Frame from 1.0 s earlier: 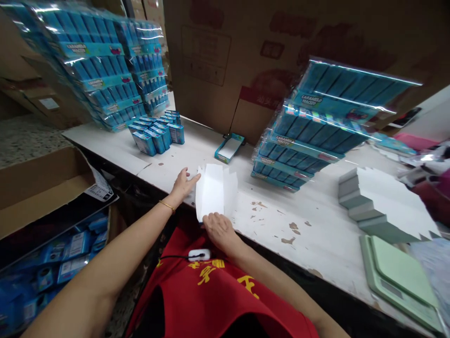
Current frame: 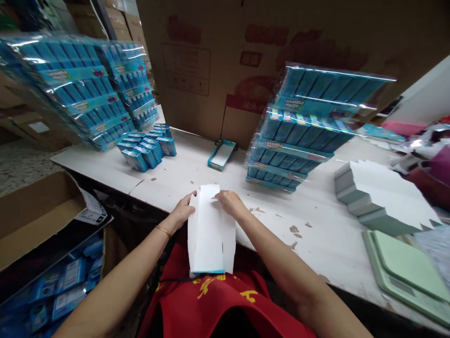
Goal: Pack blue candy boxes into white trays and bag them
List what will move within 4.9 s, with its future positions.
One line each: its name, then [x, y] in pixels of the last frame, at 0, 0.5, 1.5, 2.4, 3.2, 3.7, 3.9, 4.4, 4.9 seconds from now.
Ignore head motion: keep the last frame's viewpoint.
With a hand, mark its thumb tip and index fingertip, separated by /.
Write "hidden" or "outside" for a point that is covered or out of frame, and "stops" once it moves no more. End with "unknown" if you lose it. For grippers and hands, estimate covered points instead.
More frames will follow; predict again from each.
white and blue cardboard tray: [211, 230] [202, 232] [203, 228] [200, 233] [203, 236] [206, 232] [205, 232] [209, 198] [209, 200]
left hand: [194, 210]/[199, 192] [190, 211]/[196, 192] [200, 187]/[198, 182] [198, 190]/[196, 196] [194, 182]/[194, 195] [197, 197]/[198, 194] [196, 193]/[197, 189] [203, 222]/[208, 207] [204, 215]/[200, 216]
right hand: [221, 199]/[215, 201] [212, 202]/[207, 203] [213, 193]/[209, 196] [213, 195]/[206, 188] [209, 190]/[209, 195] [207, 198]/[205, 195] unknown

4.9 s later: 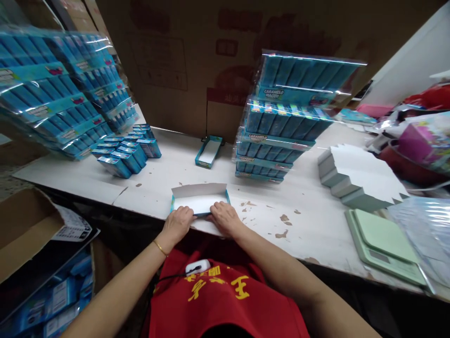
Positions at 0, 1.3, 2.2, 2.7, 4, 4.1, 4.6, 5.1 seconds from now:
white and blue cardboard tray: [200, 201] [201, 212] [178, 201] [181, 208] stops
bunch of four blue candy boxes: [132, 156] [132, 156] [132, 156] [132, 156] [128, 163] [128, 164] [162, 170] [167, 174]
left hand: [195, 218]/[191, 219] [187, 200]/[190, 201] unknown
right hand: [208, 218]/[212, 215] [211, 195]/[209, 197] [184, 195]/[183, 179] [132, 157]/[137, 148] [133, 154]/[137, 149] [133, 152]/[135, 148] [174, 161]/[175, 156] [178, 166]/[181, 160]

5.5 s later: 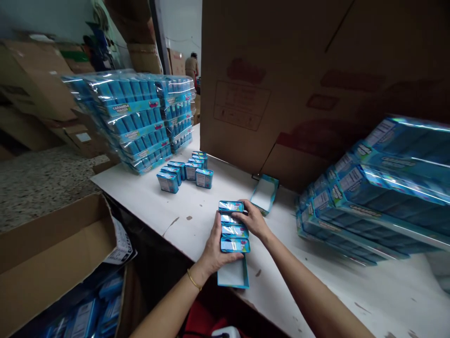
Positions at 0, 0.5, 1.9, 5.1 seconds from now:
left hand: [240, 256]/[218, 214] [225, 255]/[208, 214] [183, 245]/[177, 222] unknown
right hand: [234, 212]/[236, 201] [231, 205]/[228, 192] [177, 254]/[183, 219] outside

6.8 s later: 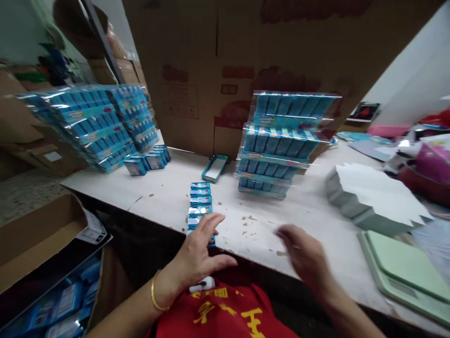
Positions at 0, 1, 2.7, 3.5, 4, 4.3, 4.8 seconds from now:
clear plastic bag: hidden [188, 161] [198, 189] [196, 178] [196, 177] [197, 179] [199, 183]
left hand: [221, 246]/[219, 215] [166, 196]/[163, 183] [187, 202]/[186, 200] [189, 189]/[188, 191] [186, 196]/[186, 200] [189, 195]/[189, 199] [187, 205]/[185, 206]
right hand: [262, 232]/[258, 232] [219, 194]/[217, 185] [217, 202]/[218, 195] [214, 191]/[212, 191] [212, 195]/[210, 196] [215, 191]/[212, 194] [216, 205]/[216, 206]

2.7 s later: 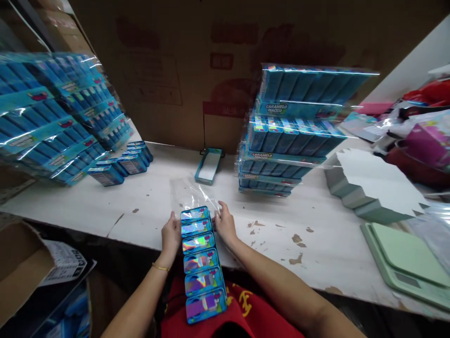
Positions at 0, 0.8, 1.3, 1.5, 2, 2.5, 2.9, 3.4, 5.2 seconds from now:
white and blue cardboard tray: [203, 267] [203, 267] [203, 267] [203, 267] [203, 267] [203, 267] [203, 267] [203, 267] [187, 257]
pair of blue candy boxes: [205, 293] [205, 293] [205, 293] [205, 293] [205, 293] [205, 293] [205, 293] [205, 293] [158, 254]
clear plastic bag: [193, 199] [190, 189] [190, 191] [192, 192] [195, 195] [197, 206] [197, 202] [203, 239] [187, 239]
left hand: [182, 219]/[179, 213] [183, 205]/[181, 206] [181, 217]/[181, 221] [184, 217]/[185, 220] [183, 227]/[181, 227] [186, 239]/[185, 243] [188, 233]/[187, 237] [185, 265]/[184, 269] [153, 249]/[154, 252]
right hand: [218, 213]/[218, 203] [213, 202]/[210, 201] [214, 211]/[211, 211] [217, 206]/[213, 209] [219, 221]/[218, 220] [220, 228]/[222, 234] [218, 222]/[219, 225] [229, 264]/[231, 269] [219, 237]/[219, 242]

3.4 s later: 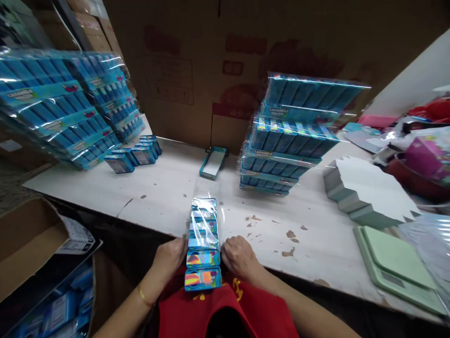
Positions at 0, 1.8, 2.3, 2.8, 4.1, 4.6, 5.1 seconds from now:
white and blue cardboard tray: [203, 248] [189, 237] [186, 236] [223, 160] [311, 124] stops
bunch of four blue candy boxes: [204, 223] [200, 216] [197, 215] [237, 135] [328, 102] stops
pair of blue candy boxes: [203, 269] [165, 231] [161, 229] [179, 140] [277, 94] stops
clear plastic bag: [204, 225] [190, 223] [184, 223] [214, 141] [310, 102] stops
left hand: [186, 246]/[185, 250] [157, 230]/[158, 234] [144, 232]/[146, 234] [149, 92]/[145, 101] unknown
right hand: [225, 249]/[227, 253] [219, 221]/[218, 227] [217, 205]/[220, 208] [292, 89]/[290, 107] [274, 244]/[271, 233] [282, 242]/[280, 237] [289, 246]/[288, 250]

